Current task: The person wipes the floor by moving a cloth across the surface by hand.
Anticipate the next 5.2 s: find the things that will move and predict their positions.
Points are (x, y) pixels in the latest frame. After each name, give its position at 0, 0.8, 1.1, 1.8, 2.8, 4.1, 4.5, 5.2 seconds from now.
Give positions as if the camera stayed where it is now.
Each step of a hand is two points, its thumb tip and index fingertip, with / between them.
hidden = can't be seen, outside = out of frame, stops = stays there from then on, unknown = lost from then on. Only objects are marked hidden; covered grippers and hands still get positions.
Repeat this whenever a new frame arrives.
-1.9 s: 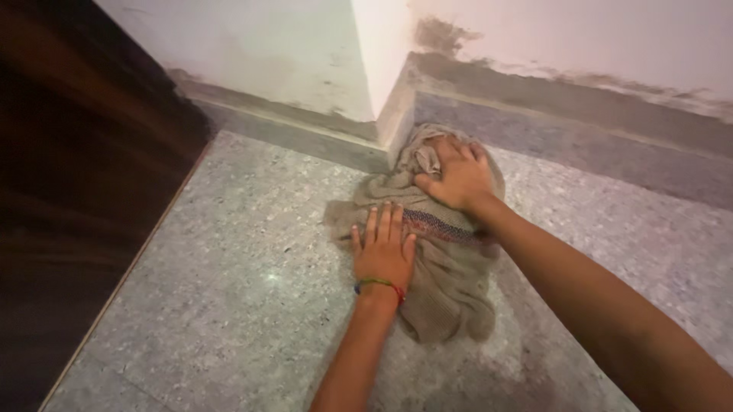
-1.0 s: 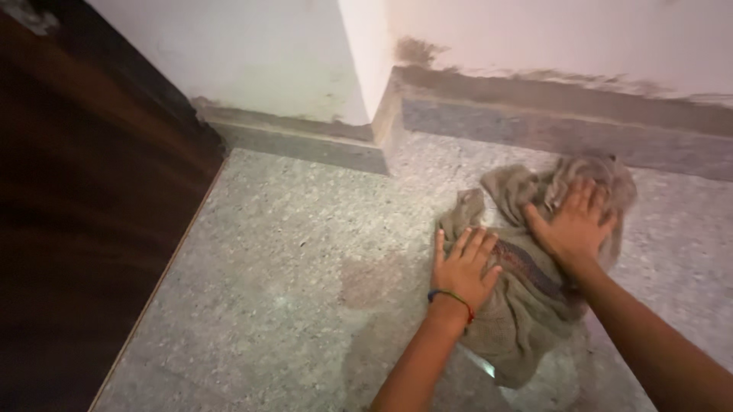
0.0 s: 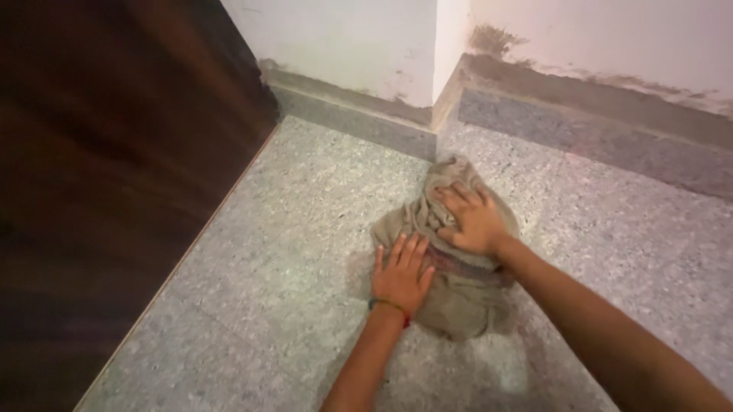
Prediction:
grey-brown floor cloth: (449, 254) (388, 256) (378, 228) (443, 281) (362, 222) (322, 204) (319, 217) (324, 197)
left hand: (432, 270)/(424, 238) (369, 260)/(353, 230) (363, 229)/(345, 205) (421, 293)/(416, 261) (343, 221)/(327, 201) (314, 209)/(299, 196) (315, 236)/(298, 219) (312, 205)/(295, 193)
right hand: (441, 236)/(437, 192) (374, 206)/(402, 165) (353, 192)/(349, 150) (442, 248)/(471, 211) (340, 189)/(352, 142) (306, 185)/(287, 157) (298, 175)/(306, 156) (300, 170)/(299, 140)

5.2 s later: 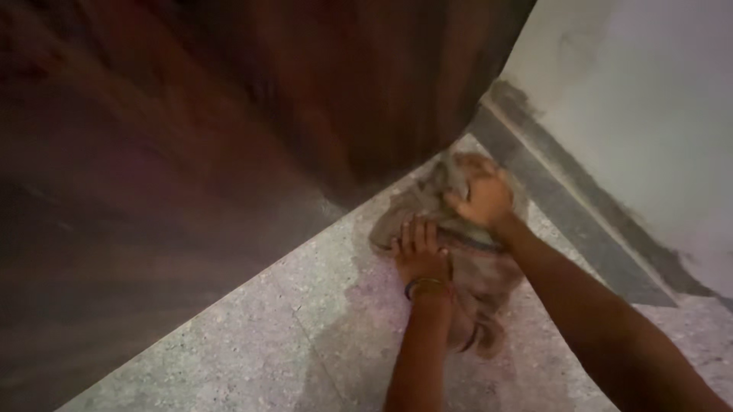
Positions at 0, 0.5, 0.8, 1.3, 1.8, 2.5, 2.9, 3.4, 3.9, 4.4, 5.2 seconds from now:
grey-brown floor cloth: (460, 243) (462, 235) (463, 232) (454, 248) (463, 241) (402, 277) (419, 259) (426, 253) (396, 282) (274, 370) (319, 367)
left hand: (446, 247)/(430, 219) (446, 243)/(432, 214) (450, 234)/(432, 207) (443, 263)/(429, 229) (444, 238)/(430, 211) (388, 285)/(372, 257) (400, 286)/(383, 252) (415, 264)/(400, 234) (389, 294)/(365, 260) (259, 373)/(212, 364) (279, 381)/(210, 388)
right hand: (448, 196)/(462, 160) (468, 178)/(492, 144) (443, 180)/(467, 138) (453, 217)/(469, 215) (444, 176)/(459, 148) (370, 247)/(362, 222) (502, 153)/(509, 147) (426, 184)/(455, 137) (370, 231)/(395, 178) (270, 332)/(256, 286) (320, 285)/(355, 236)

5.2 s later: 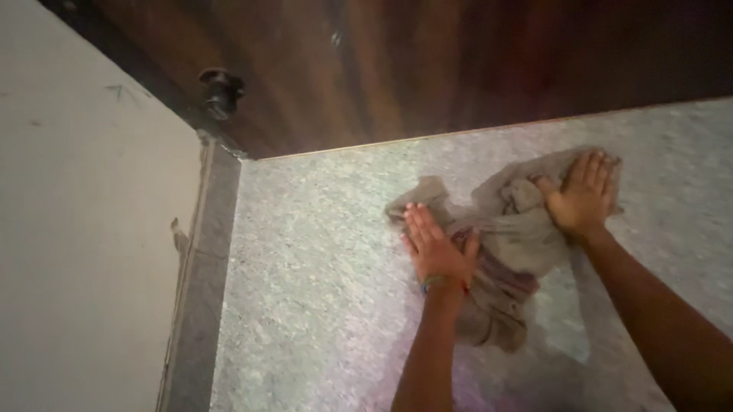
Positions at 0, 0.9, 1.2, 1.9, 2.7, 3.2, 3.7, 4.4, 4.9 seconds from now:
grey-brown floor cloth: (504, 246) (347, 274) (391, 294) (323, 232) (303, 235) (304, 249) (303, 307) (400, 274) (392, 283)
left hand: (477, 231)/(416, 205) (341, 268)/(292, 244) (366, 286)/(326, 259) (301, 211)/(263, 197) (287, 223)/(258, 209) (288, 237)/(256, 223) (286, 298)/(253, 283) (372, 262)/(346, 231) (385, 274)/(355, 244)
right hand: (538, 178)/(590, 154) (376, 244)/(368, 207) (444, 234)/(450, 217) (310, 187)/(350, 145) (245, 214)/(246, 160) (269, 218)/(244, 194) (256, 281)/(232, 259) (430, 205)/(436, 167) (411, 250)/(404, 211)

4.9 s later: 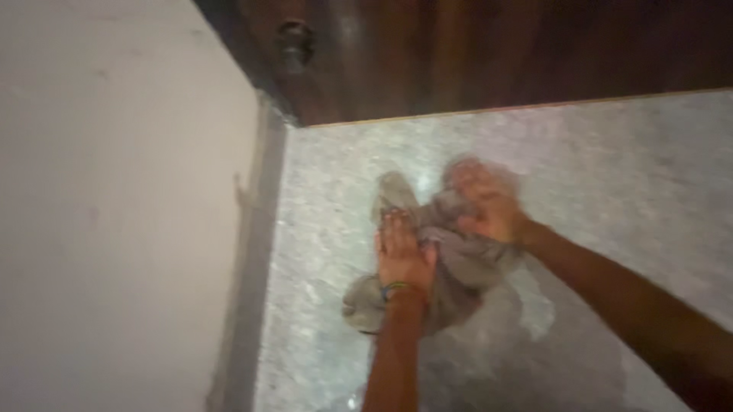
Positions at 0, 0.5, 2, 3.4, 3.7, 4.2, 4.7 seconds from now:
grey-brown floor cloth: (441, 252) (613, 318) outside outside outside (637, 302) (526, 380)
left hand: (435, 243)/(405, 212) (589, 309)/(551, 266) (697, 359)/(680, 308) outside (711, 376)/(698, 322) (605, 291)/(573, 253) (497, 362)/(467, 328)
right hand: (460, 221)/(455, 181) (676, 267)/(696, 230) outside outside outside (617, 240)/(652, 204) (523, 322)/(525, 287)

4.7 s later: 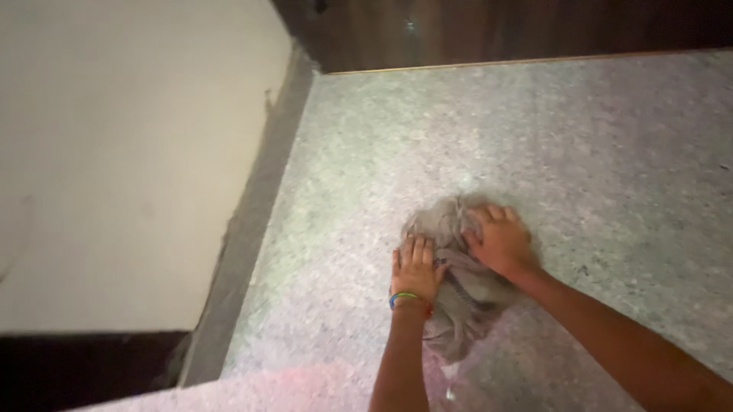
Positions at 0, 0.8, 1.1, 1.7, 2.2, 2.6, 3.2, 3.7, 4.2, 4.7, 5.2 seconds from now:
grey-brown floor cloth: (460, 272) (359, 241) (359, 241) (336, 238) (412, 242) (436, 182) (308, 186) (267, 317) (359, 237) (306, 253) (295, 294)
left hand: (445, 264)/(427, 236) (313, 201)/(289, 172) (328, 184)/(306, 170) (282, 244)/(280, 231) (264, 233)/(268, 219) (263, 202)/(260, 177) (261, 202)/(255, 179) (257, 255)/(252, 225) (268, 277)/(268, 239) (214, 288)/(226, 255) (227, 251)/(234, 213)
right hand: (468, 230)/(477, 206) (444, 169)/(450, 160) (414, 207)/(419, 193) (330, 256)/(337, 214) (444, 259)/(453, 218) (445, 164)/(477, 137) (297, 218)/(301, 179) (258, 355)/(259, 308) (381, 238)/(395, 200) (299, 272)/(308, 229) (287, 303)/(279, 270)

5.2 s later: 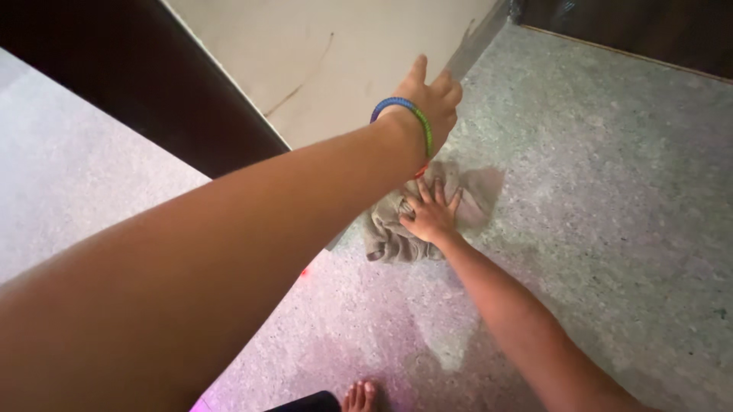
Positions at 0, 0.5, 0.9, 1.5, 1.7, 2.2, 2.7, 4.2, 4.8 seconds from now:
grey-brown floor cloth: (426, 212) (469, 189) (455, 205) (445, 213) (451, 196) (488, 166) (519, 160) (621, 162) (552, 234)
left hand: (428, 145)/(443, 115) (402, 185)/(417, 158) (405, 203)/(416, 169) (430, 206)/(429, 173) (429, 197)/(418, 166) (466, 170)/(465, 145) (461, 121)/(471, 103) (593, 161)/(586, 131) (520, 236)/(530, 202)
right hand: (400, 218)/(403, 188) (451, 189)/(465, 164) (412, 216)/(427, 177) (468, 202)/(477, 182) (502, 166)/(509, 147) (555, 152)/(562, 137) (601, 149)/(597, 141) (617, 166)/(651, 142) (538, 247)/(569, 225)

